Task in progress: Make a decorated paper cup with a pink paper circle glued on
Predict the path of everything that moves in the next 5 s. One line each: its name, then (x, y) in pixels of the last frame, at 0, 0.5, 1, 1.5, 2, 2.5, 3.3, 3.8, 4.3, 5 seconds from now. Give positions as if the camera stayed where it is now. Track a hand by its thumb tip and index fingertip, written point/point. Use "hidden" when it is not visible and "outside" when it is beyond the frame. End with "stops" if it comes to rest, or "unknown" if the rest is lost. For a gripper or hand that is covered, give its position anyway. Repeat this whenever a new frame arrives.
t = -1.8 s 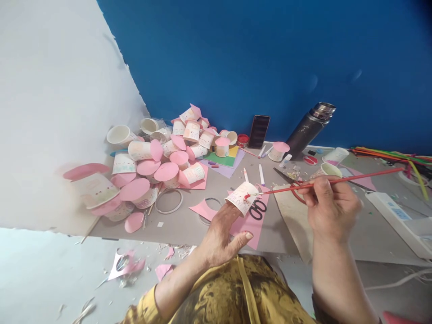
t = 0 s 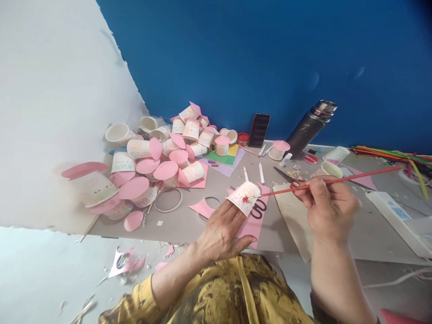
white decorated paper cup: (245, 197) (244, 198) (237, 194) (216, 178) (209, 161) (212, 163) (248, 188) (266, 154) (250, 157) (251, 157)
long red paintbrush: (326, 182) (322, 180) (341, 176) (269, 116) (252, 112) (237, 116) (217, 122) stops
left hand: (258, 243)/(257, 202) (256, 244)/(257, 204) (211, 202)/(236, 193) (190, 180)/(209, 179) (182, 165)/(203, 158) (188, 169)/(198, 164) (231, 183)/(235, 183) (219, 191)/(220, 190) (206, 210)/(209, 207) (247, 183)/(245, 186)
right hand: (314, 178)/(310, 186) (312, 176)/(306, 184) (338, 169)/(326, 175) (255, 115)/(252, 122) (246, 109)/(249, 114) unknown

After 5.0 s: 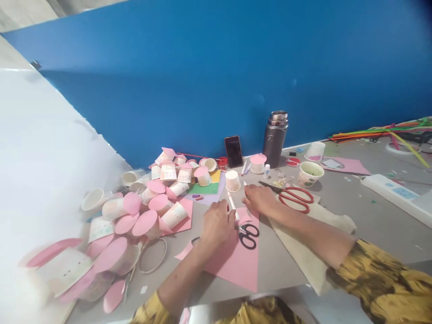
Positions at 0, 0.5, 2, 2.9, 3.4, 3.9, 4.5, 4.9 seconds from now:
white decorated paper cup: (232, 181) (232, 181) (235, 174) (231, 189) stops
black-handled scissors: (245, 232) (245, 232) (245, 232) (245, 232) (245, 232) (242, 233) (244, 216) (247, 198)
pink paper sheet with cutouts: (235, 259) (235, 259) (235, 259) (235, 259) (235, 259) (235, 259) (243, 255) (236, 251)
white marker with orange tip: (232, 205) (228, 200) (251, 197) (254, 199) (257, 201) (255, 197) stops
white marker with purple tip: (246, 186) (255, 182) hidden hidden hidden (258, 190) stops
left hand: (231, 211)/(228, 216) (229, 208)/(226, 200) (233, 172)/(231, 167) (229, 185)/(228, 175) (208, 183)/(206, 189) (225, 260)/(229, 259) (231, 239)/(232, 243) (208, 228)/(211, 231)
right hand: (245, 199)/(247, 195) (252, 193)/(254, 191) (250, 188)/(254, 190) (249, 189)/(255, 191) (252, 187)/(255, 191) (244, 234)/(249, 225) (250, 223)/(250, 217) (248, 202)/(245, 209)

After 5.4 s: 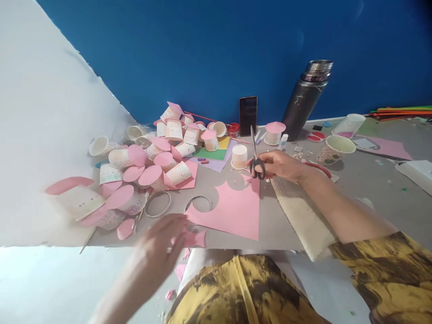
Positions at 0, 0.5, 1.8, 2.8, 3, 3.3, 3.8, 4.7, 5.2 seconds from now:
black-handled scissors: (256, 159) (260, 153) (244, 190) (249, 188) (249, 189) (249, 191) (249, 191) (246, 185) (247, 180)
pink paper sheet with cutouts: (233, 213) (222, 221) (231, 210) stops
thin tape ring: (198, 210) (198, 210) (168, 213) (230, 207) stops
left hand: (184, 233)/(191, 224) (201, 247)/(208, 240) (166, 233)/(170, 230) (227, 222)/(231, 219) (226, 221)/(229, 220) (225, 222)/(229, 219) (225, 221)/(230, 218) (226, 221)/(230, 216) (224, 220)/(227, 212)
right hand: (251, 170)/(248, 169) (255, 164)/(250, 153) (252, 202)/(244, 197) (258, 198)/(250, 190) (258, 199)/(250, 191) (258, 199)/(250, 192) (257, 200)/(250, 193) (254, 189)/(245, 187) (253, 185)/(251, 182)

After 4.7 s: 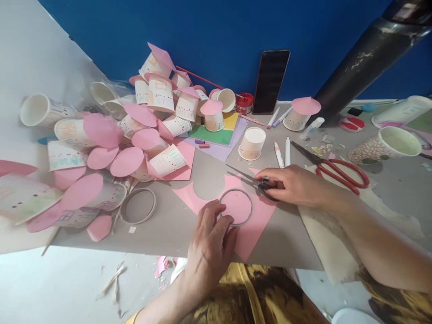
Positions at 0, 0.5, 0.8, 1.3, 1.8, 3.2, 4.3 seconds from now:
right hand: (268, 191)/(255, 185) (265, 183)/(263, 178) (268, 182)/(262, 178) (248, 218)/(254, 218) (247, 217)/(257, 219) (302, 138)/(299, 144) (283, 161)/(276, 152)

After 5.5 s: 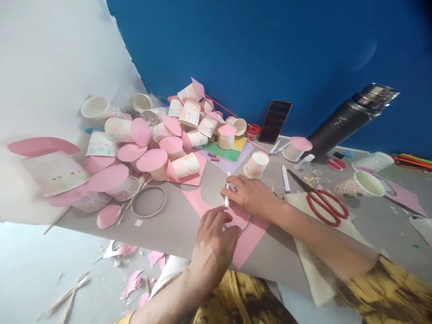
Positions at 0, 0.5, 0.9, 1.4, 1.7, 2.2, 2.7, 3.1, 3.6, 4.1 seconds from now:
white marker with orange tip: (227, 191) (239, 174) (224, 184) (235, 180) (264, 190) (272, 232) (270, 241) (258, 252) (253, 207) (252, 208)
left hand: (234, 227)/(240, 233) (234, 230)/(239, 236) (234, 229)/(240, 235) (234, 228)/(238, 237) (234, 228)/(240, 233) (239, 229)/(241, 233) (230, 226)/(236, 230) (229, 227)/(236, 229) (230, 226)/(236, 230) (231, 220)/(236, 211)
right hand: (236, 192)/(227, 191) (238, 173)/(241, 175) (223, 185)/(225, 187) (235, 179)/(235, 183) (260, 189)/(262, 193) (263, 229)/(262, 233) (260, 238)/(259, 241) (249, 248)/(246, 249) (244, 227)/(239, 211) (245, 225)/(242, 208)

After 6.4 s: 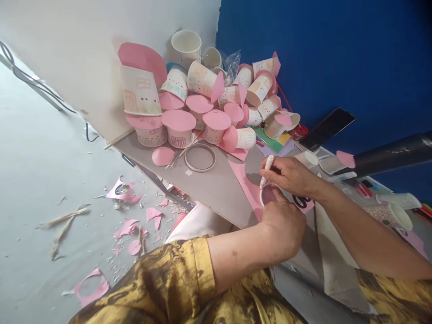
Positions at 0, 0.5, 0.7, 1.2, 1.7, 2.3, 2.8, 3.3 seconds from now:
black-handled scissors: (300, 199) (300, 199) (300, 199) (300, 199) (299, 188) (364, 205) (373, 229) (356, 189)
pink paper sheet with cutouts: (255, 193) (255, 193) (255, 193) (255, 193) (255, 193) (260, 202) (265, 197) (272, 194)
thin tape ring: hidden hidden (278, 203) (246, 183) (230, 172) stops
white marker with orange tip: (267, 171) (338, 179) (356, 206) (352, 189) (366, 183) stops
right hand: (261, 172)/(264, 175) (327, 178)/(321, 176) (338, 203)/(330, 196) (340, 211)/(334, 188) (303, 198)/(303, 195) (358, 213)/(336, 211) (353, 233)/(338, 226) (327, 194)/(327, 194)

